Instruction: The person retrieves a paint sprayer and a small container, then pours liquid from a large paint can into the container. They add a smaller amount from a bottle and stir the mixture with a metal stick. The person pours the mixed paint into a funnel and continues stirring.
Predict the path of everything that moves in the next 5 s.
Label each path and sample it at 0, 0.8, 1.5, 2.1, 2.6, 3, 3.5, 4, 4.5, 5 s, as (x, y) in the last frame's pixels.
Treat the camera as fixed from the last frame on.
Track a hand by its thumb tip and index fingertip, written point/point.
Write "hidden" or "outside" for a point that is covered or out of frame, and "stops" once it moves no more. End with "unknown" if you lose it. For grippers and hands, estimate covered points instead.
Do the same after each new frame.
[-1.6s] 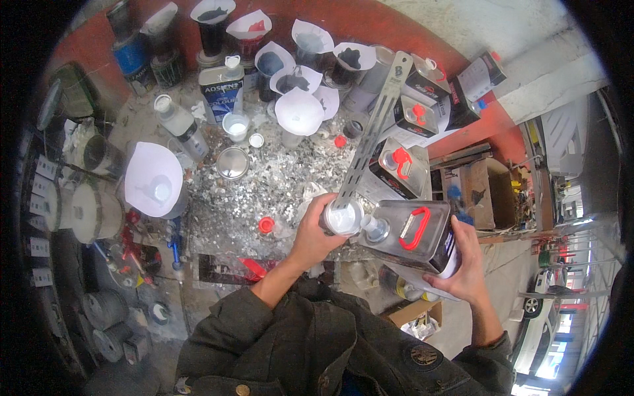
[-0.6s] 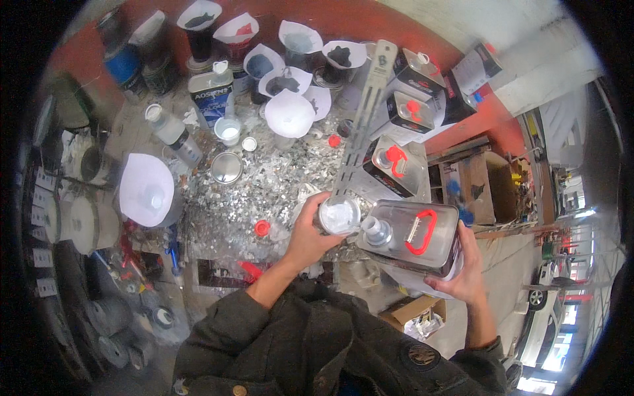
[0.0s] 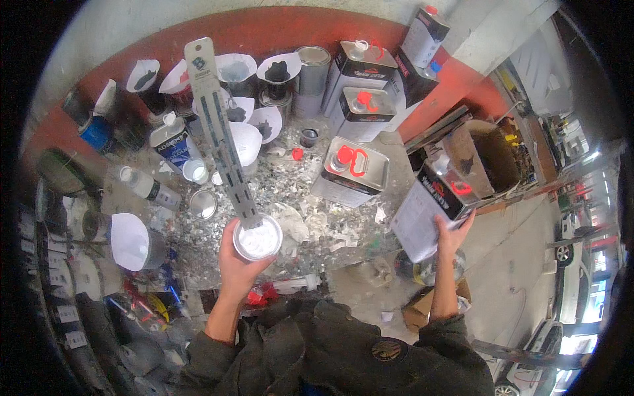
clear plastic mixing cup: (258, 239) (277, 248) (268, 249) (262, 235) (253, 229) (258, 230) (248, 226) (247, 227) (247, 229) (241, 228)
slotted metal stirring stick: (222, 134) (271, 136) (307, 158) (316, 181) (316, 166) (304, 141) (299, 165) (291, 143) (282, 133) (270, 155)
left hand: (275, 257)/(245, 216) (288, 271)/(268, 223) (278, 275)/(260, 223) (276, 260)/(254, 213) (271, 254)/(245, 204) (274, 253)/(247, 204) (268, 249)/(240, 201) (266, 250)/(238, 202) (266, 252)/(238, 204) (260, 251)/(231, 204)
right hand: (437, 216)/(473, 207) (406, 204)/(409, 177) (257, 235)/(261, 215) (257, 240)/(252, 224) (265, 225)/(263, 209) (253, 202)/(244, 179) (248, 227)/(237, 200) (248, 210)/(239, 184) (232, 201)/(226, 174) (227, 231)/(210, 197)

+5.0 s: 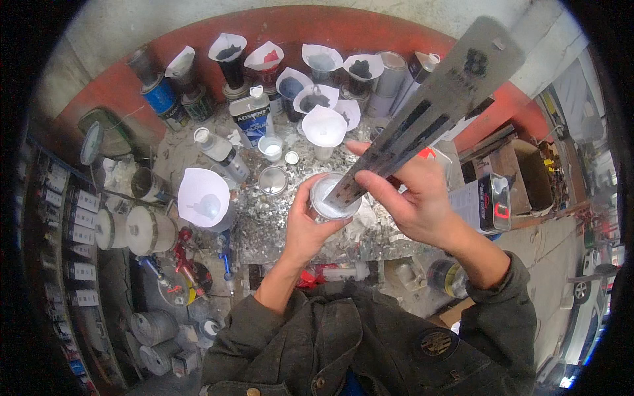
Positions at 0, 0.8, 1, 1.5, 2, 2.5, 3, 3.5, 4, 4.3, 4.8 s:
clear plastic mixing cup: (335, 197) (329, 200) (321, 202) (278, 210) (185, 206) (169, 203) (173, 200) (171, 190) stops
slotted metal stirring stick: (416, 124) (411, 112) (402, 97) (325, 111) (170, 107) (210, 100) (230, 98) (178, 100) (162, 105) (177, 110) (180, 110)
left hand: (351, 220)/(327, 175) (345, 223)/(320, 178) (338, 225)/(310, 178) (300, 232)/(268, 186) (209, 226)/(174, 181) (183, 218)/(159, 185) (182, 216)/(161, 184) (188, 206)/(165, 171) (191, 209)/(167, 174) stops
right hand: (361, 182)/(352, 149) (356, 164)/(348, 129) (350, 146)/(342, 106) (280, 185)/(265, 148) (159, 159)/(155, 129) (195, 96)/(199, 77) (214, 100)/(216, 83) (164, 151)/(157, 133) (152, 142)/(142, 124) (156, 160)/(149, 140) (159, 160)/(153, 136)

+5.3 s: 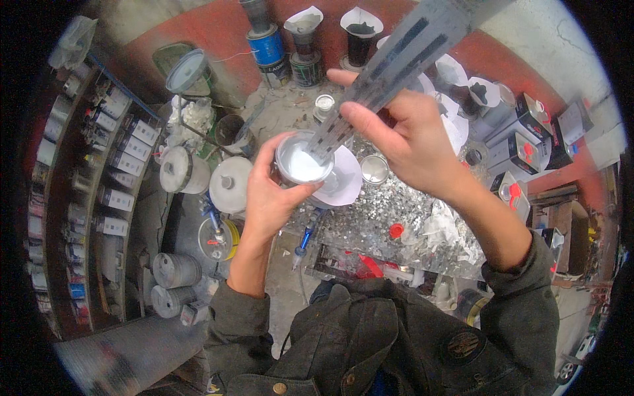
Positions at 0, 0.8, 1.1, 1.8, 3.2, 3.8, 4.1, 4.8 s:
clear plastic mixing cup: (303, 159) (303, 161) (295, 164) (295, 161) (325, 148) (324, 149) (324, 152) (302, 208)
slotted metal stirring stick: (388, 71) (398, 99) (423, 104) (450, 125) (454, 137) (455, 136) (451, 135) (408, 143)
left hand: (322, 183)/(296, 133) (320, 185)/(299, 139) (300, 185)/(288, 141) (281, 182)/(299, 141) (305, 171)/(335, 150) (308, 172)/(336, 150) (311, 174)/(339, 151) (315, 227)/(279, 189)
right hand: (348, 112)/(337, 80) (357, 120)/(349, 97) (415, 97)/(404, 79) (422, 131)/(418, 109) (421, 143)/(418, 121) (421, 143)/(418, 121) (416, 143)/(414, 120) (419, 133)/(408, 124)

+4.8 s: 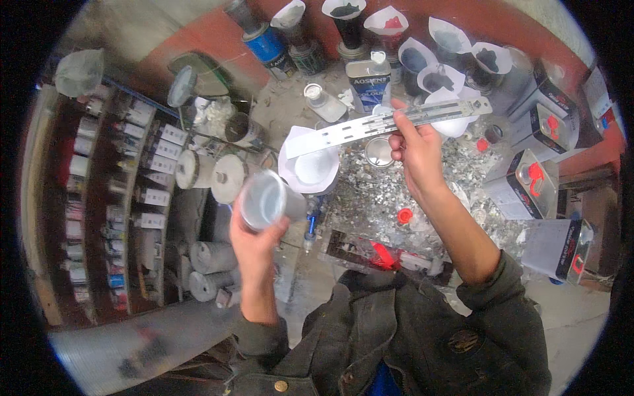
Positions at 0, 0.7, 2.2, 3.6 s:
clear plastic mixing cup: (269, 201) (396, 188) (381, 188) (381, 188)
slotted metal stirring stick: (388, 124) (379, 125) (408, 119) (418, 121)
left hand: (288, 218)/(259, 184) (394, 203)/(376, 177) (303, 197)/(296, 191) (288, 183)/(285, 179)
right hand: (397, 111)/(389, 103) (398, 103)/(391, 97) (426, 106)/(418, 96) (439, 107)/(431, 96)

